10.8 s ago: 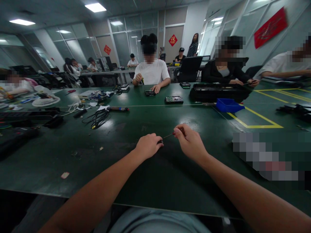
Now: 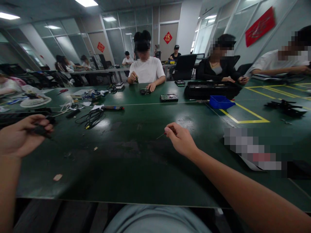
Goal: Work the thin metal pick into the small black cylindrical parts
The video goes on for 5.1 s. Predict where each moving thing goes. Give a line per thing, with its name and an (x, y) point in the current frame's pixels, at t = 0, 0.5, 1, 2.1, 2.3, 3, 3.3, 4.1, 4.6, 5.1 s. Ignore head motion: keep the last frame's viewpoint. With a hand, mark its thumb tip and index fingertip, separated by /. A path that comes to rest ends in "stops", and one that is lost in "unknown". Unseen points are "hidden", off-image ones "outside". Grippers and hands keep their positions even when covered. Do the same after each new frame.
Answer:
thin metal pick with red handle: (165, 133) (167, 130) (176, 124) (167, 131) (167, 132) (166, 133) (167, 130) (169, 128) (166, 132) (167, 131)
small black cylindrical part: hidden (145, 133) (157, 139) (156, 136) (155, 136) (153, 135) stops
right hand: (166, 128)/(165, 132) (169, 125)/(168, 128) (181, 118)/(180, 121) (168, 129)/(171, 131) (170, 132)/(167, 131) (169, 129)/(166, 131) (170, 127)/(168, 126) (174, 122)/(172, 125) (166, 131)/(168, 131) (169, 128)/(166, 127)

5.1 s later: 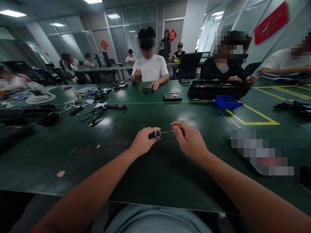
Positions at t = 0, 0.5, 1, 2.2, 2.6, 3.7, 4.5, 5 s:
left hand: (159, 138)/(161, 129) (159, 139)/(161, 130) (160, 139)/(161, 130) (159, 138)/(161, 130) (159, 138)/(161, 130) (158, 140)/(161, 132) (159, 137)/(158, 130) (162, 141)/(161, 138)

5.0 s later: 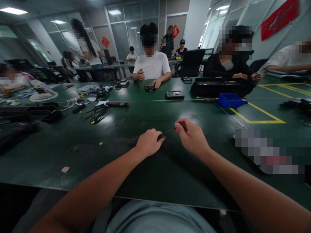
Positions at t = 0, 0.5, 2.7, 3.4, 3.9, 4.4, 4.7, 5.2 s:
small black cylindrical part: hidden hidden hidden hidden hidden hidden (116, 115) (160, 137)
left hand: (164, 139)/(162, 136) (162, 133)/(162, 131) unknown

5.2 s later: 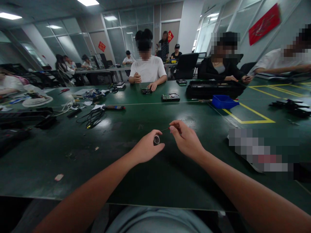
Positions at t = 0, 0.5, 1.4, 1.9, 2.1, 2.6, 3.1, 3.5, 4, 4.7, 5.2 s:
small black cylindrical part: (156, 140) (154, 136) (155, 136) (155, 136) (155, 136) (155, 136) (155, 136) (155, 137) (155, 138) (152, 134) (154, 141)
left hand: (161, 143)/(163, 135) (157, 139)/(159, 132) (159, 141)/(161, 132) (158, 141)/(160, 132) (158, 141)/(160, 133) (158, 141)/(160, 133) (158, 141)/(160, 133) (158, 141)/(160, 133) (158, 142)/(161, 133) (156, 138)/(156, 131) (159, 143)/(159, 139)
right hand: (171, 127)/(170, 126) (176, 127)/(173, 124) (169, 130)/(174, 133) (170, 132)/(167, 132) (170, 129)/(168, 131) (171, 129)/(168, 130) (172, 126)/(172, 128) (177, 121)/(176, 126) (175, 123)/(174, 128) (172, 127)/(171, 129) (171, 127)/(171, 129)

